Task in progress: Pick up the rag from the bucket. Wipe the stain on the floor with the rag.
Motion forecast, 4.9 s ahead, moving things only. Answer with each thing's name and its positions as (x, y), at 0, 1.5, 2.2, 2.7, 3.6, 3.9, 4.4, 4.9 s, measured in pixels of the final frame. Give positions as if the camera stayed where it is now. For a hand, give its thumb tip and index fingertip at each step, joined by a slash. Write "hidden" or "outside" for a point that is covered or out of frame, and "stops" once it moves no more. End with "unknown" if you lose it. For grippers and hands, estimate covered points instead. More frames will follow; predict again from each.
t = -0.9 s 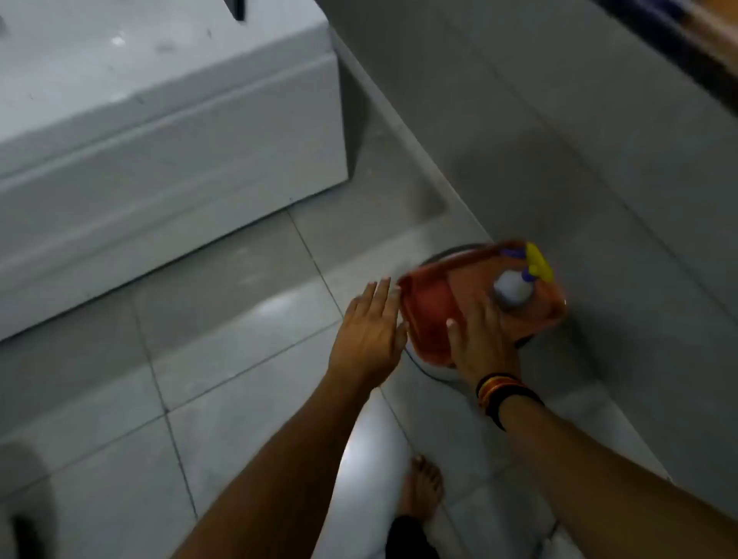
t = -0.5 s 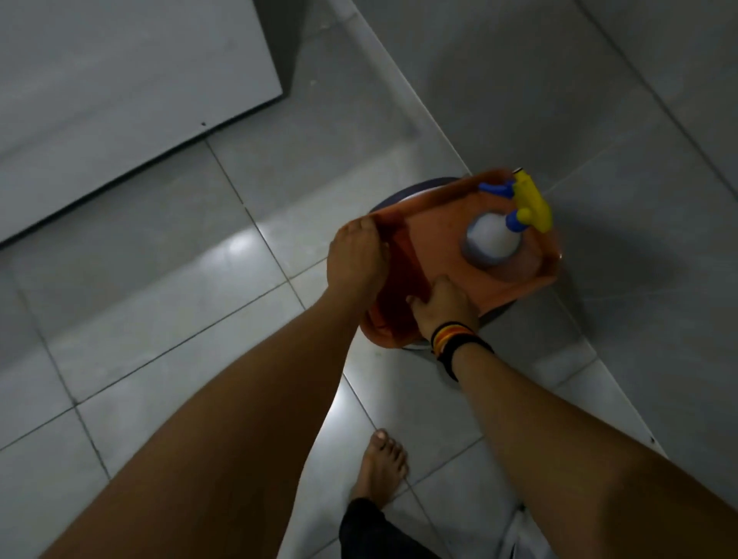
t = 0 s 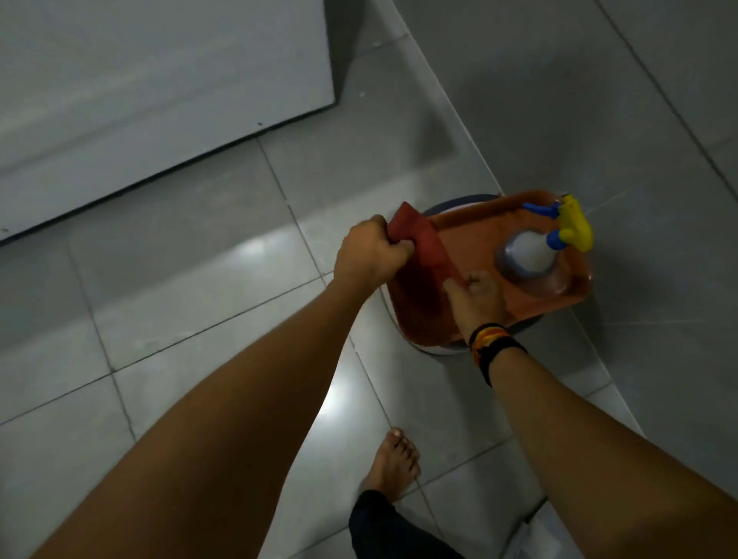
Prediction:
red folded rag: (422, 265) (240, 470) (189, 470) (169, 452) (172, 440) (157, 466) (146, 449) (124, 451)
left hand: (409, 241)/(394, 240) (157, 533)/(146, 521) (117, 517)/(88, 516) (118, 517)/(88, 516) (118, 516)/(94, 513) (103, 490)/(81, 483) (106, 485)/(82, 478) (104, 485)/(82, 476)
right hand: (445, 283)/(455, 281) (221, 463)/(234, 431) (171, 476)/(160, 452) (148, 453)/(142, 428) (157, 438)/(148, 415) (144, 474)/(127, 458) (133, 458)/(117, 442) (103, 463)/(90, 445)

